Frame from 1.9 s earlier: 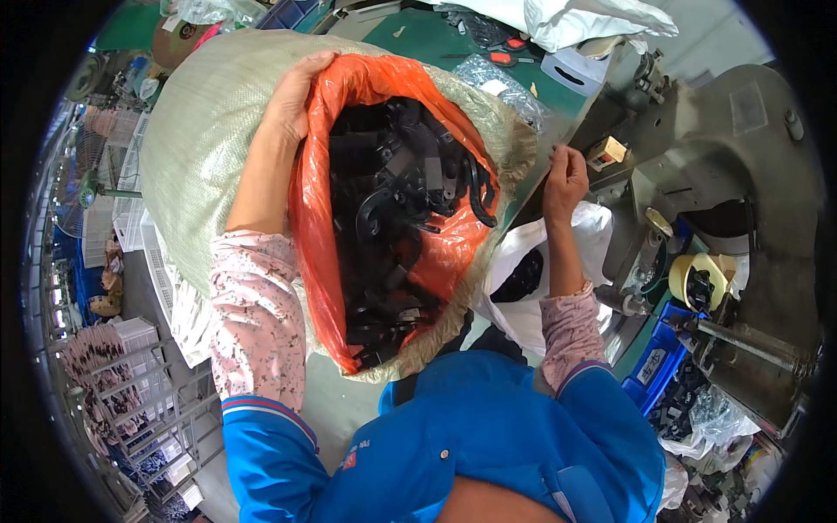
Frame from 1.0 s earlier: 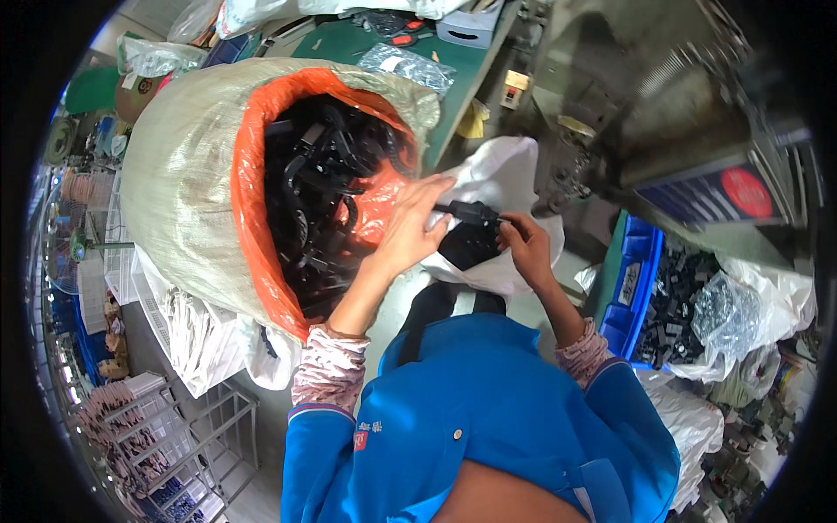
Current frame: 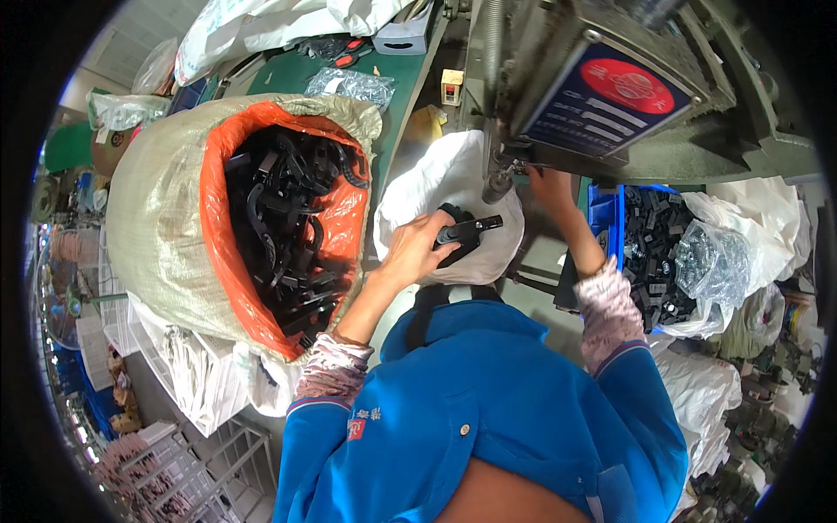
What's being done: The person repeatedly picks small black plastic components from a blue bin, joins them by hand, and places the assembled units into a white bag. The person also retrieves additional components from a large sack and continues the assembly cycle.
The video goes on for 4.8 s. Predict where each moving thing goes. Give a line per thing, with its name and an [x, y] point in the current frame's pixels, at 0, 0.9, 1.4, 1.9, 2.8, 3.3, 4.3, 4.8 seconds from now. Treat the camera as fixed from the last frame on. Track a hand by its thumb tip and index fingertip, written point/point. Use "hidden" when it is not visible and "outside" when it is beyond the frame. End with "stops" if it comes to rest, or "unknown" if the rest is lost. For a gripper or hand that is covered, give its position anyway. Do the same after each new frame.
black curved plastic strap: hidden hidden [294, 161] [493, 219] [626, 239] [595, 221] [489, 213] [443, 240]
small black plastic buckle: hidden hidden hidden hidden hidden hidden [535, 223] [490, 227]
left hand: [453, 246]/[447, 223] [294, 169]/[304, 134] [299, 159]/[295, 139] [516, 226]/[512, 222] [636, 260]/[636, 251] [612, 238]/[609, 235] [516, 224]/[515, 212] [472, 239]/[465, 230]
right hand: [528, 166]/[529, 147] [533, 167]/[532, 156] [504, 170]/[508, 173] [571, 215]/[574, 205] [640, 265]/[639, 257] [629, 238]/[634, 222] [550, 234]/[542, 213] [505, 228]/[495, 215]

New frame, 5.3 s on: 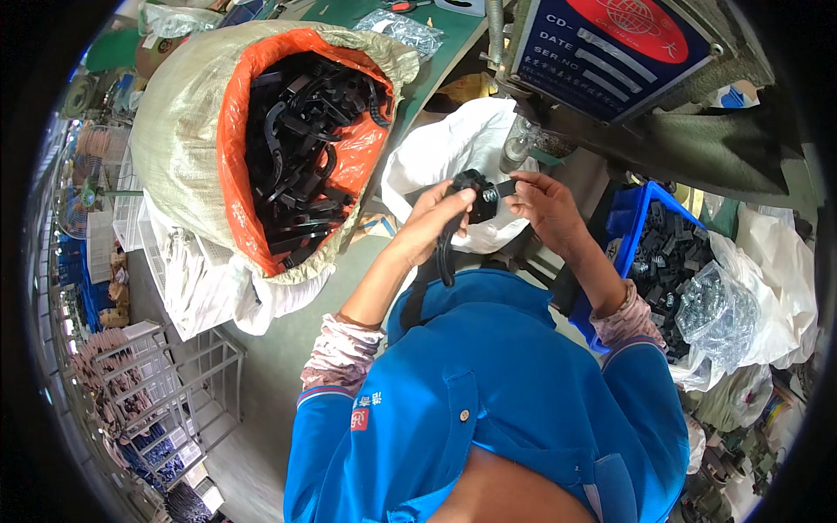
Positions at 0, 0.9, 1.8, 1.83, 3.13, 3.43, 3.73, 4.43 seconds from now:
black curved plastic strap: [452, 225] [477, 237] [553, 214] [551, 214] [506, 189] [505, 182] [506, 170] [519, 149]
small black plastic buckle: [504, 188] [507, 206] [570, 210] [567, 210] [523, 184] [518, 178] [520, 167] [527, 149]
black plastic end piece: hidden hidden hidden hidden [569, 190] [560, 187] [554, 180] [556, 164]
left hand: [471, 198]/[474, 193] [500, 227]/[506, 208] [567, 222]/[555, 213] [566, 220]/[552, 213] [510, 205]/[487, 198] [502, 198]/[493, 187] [493, 183]/[511, 156] [505, 153]/[498, 133]
right hand: [521, 186]/[511, 178] [521, 197]/[517, 189] [602, 221]/[594, 201] [627, 198]/[622, 184] [578, 203]/[573, 179] [553, 197]/[554, 174] [537, 189]/[538, 166] [540, 166]/[545, 152]

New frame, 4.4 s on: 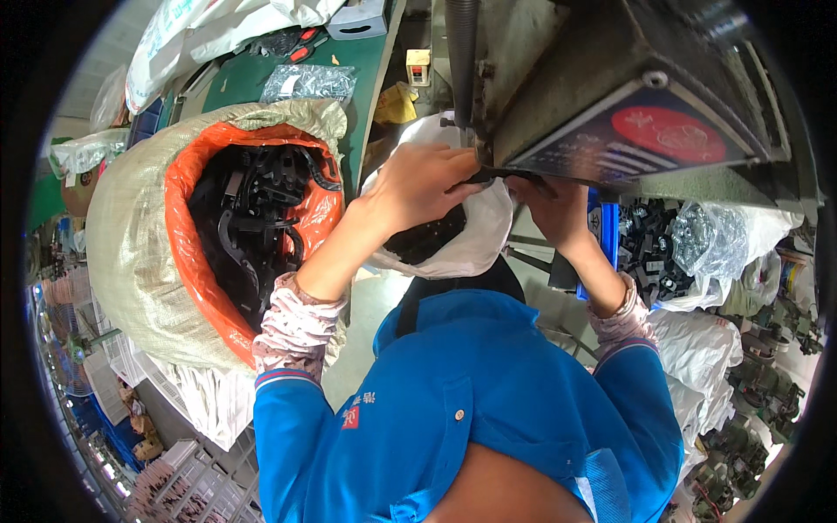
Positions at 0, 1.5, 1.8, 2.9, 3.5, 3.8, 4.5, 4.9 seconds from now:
black curved plastic strap: [484, 175] [475, 164] [477, 158] hidden hidden hidden hidden hidden
small black plastic buckle: [492, 173] [488, 163] [490, 155] hidden hidden hidden hidden hidden
black plastic end piece: [526, 178] [507, 164] [513, 157] hidden hidden hidden hidden hidden
black curved plastic strap: hidden hidden hidden [311, 307] [552, 263] [567, 230] [606, 199] [586, 216]
left hand: [473, 187]/[460, 170] [456, 188]/[451, 169] [462, 189]/[456, 168] [294, 304]/[302, 277] [556, 286]/[567, 258] [585, 250]/[582, 240] [625, 225]/[621, 202] [607, 243]/[606, 215]
right hand: [509, 182]/[508, 167] [506, 133]/[502, 121] [515, 139]/[512, 129] [484, 159]/[481, 160] [604, 230]/[603, 223] [621, 199]/[629, 194] [638, 224]/[640, 217] [639, 227]/[637, 216]

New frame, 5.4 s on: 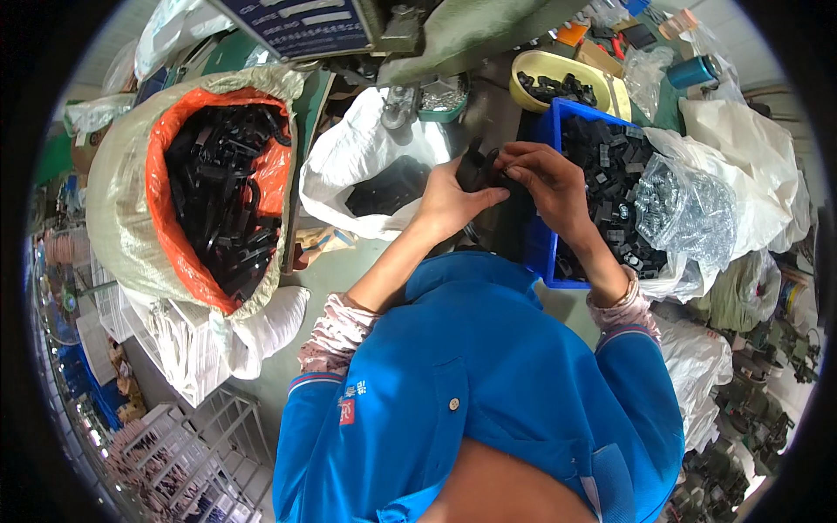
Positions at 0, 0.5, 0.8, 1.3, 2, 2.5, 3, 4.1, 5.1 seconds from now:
black curved plastic strap: [472, 171] [413, 176] [398, 178] [389, 184] [418, 215] [443, 183] [450, 167] [391, 161] [391, 113]
small black plastic buckle: hidden [455, 175] [452, 174] [446, 165] [442, 179] [461, 167] [469, 151] [407, 148] [402, 107]
black plastic end piece: hidden hidden hidden hidden hidden hidden hidden [444, 131] [429, 107]
left hand: [503, 196]/[495, 166] [454, 178]/[441, 159] [428, 181]/[423, 169] [413, 182]/[407, 157] [441, 198]/[445, 170] [466, 186]/[460, 162] [463, 173]/[442, 176] [403, 174]/[380, 175] [381, 130]/[369, 117]
right hand: [514, 172]/[509, 165] [476, 176]/[469, 155] [469, 174]/[457, 164] [464, 157]/[451, 151] [468, 141]/[462, 136] [480, 157]/[472, 151] [551, 85]/[546, 83] [448, 138]/[438, 125] [419, 119]/[418, 105]

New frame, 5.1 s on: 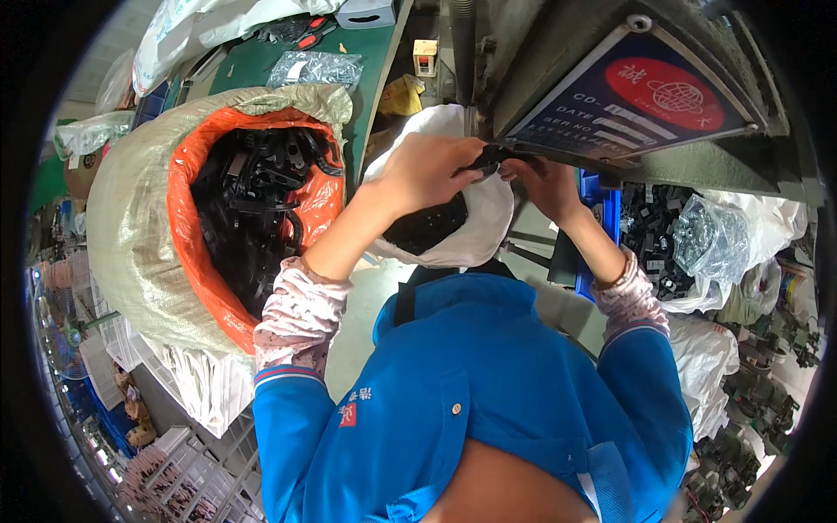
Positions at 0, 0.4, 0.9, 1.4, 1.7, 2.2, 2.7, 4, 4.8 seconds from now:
black curved plastic strap: [481, 160] [479, 157] [474, 158] [466, 192] hidden hidden hidden hidden hidden
handful of small metal rivets: hidden hidden hidden hidden hidden hidden hidden [362, 76] [380, 102]
left hand: [476, 180]/[463, 164] [467, 180]/[458, 164] [468, 179]/[457, 165] [437, 222]/[436, 188] [448, 268]/[451, 254] [380, 254]/[381, 247] [342, 267]/[345, 259] [339, 259]/[341, 250] [363, 263]/[366, 254]
right hand: [506, 166]/[504, 151] [522, 139]/[520, 123] [511, 118]/[512, 107] [511, 122]/[511, 116] [507, 150]/[504, 142] [505, 164]/[498, 163] [362, 89]/[354, 74] [353, 65]/[352, 70] [383, 77]/[377, 90]

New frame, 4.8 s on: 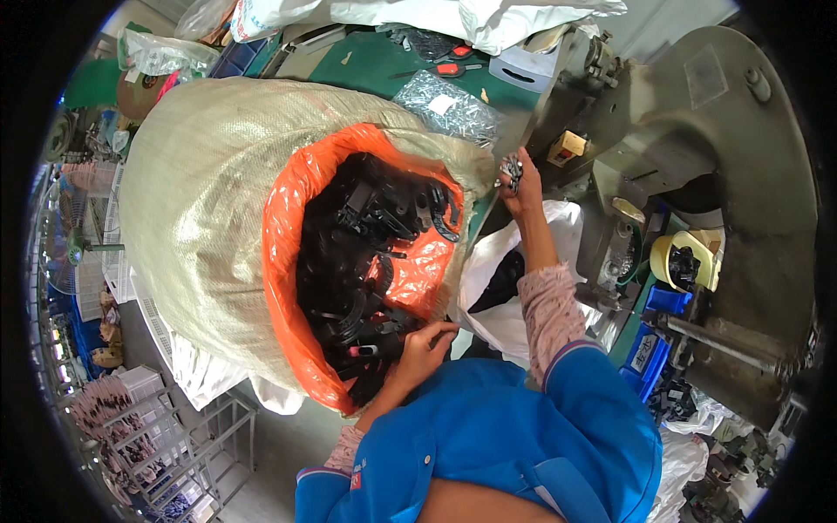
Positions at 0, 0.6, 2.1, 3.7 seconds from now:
handful of small metal rivets: [510, 174] [716, 413] hidden hidden
black curved plastic strap: hidden hidden [325, 199] [623, 395]
left hand: [451, 335]/[456, 327] [527, 316]/[533, 310] [332, 195]/[321, 173] [649, 376]/[642, 380]
right hand: [522, 150]/[511, 160] [737, 400]/[728, 401] unknown

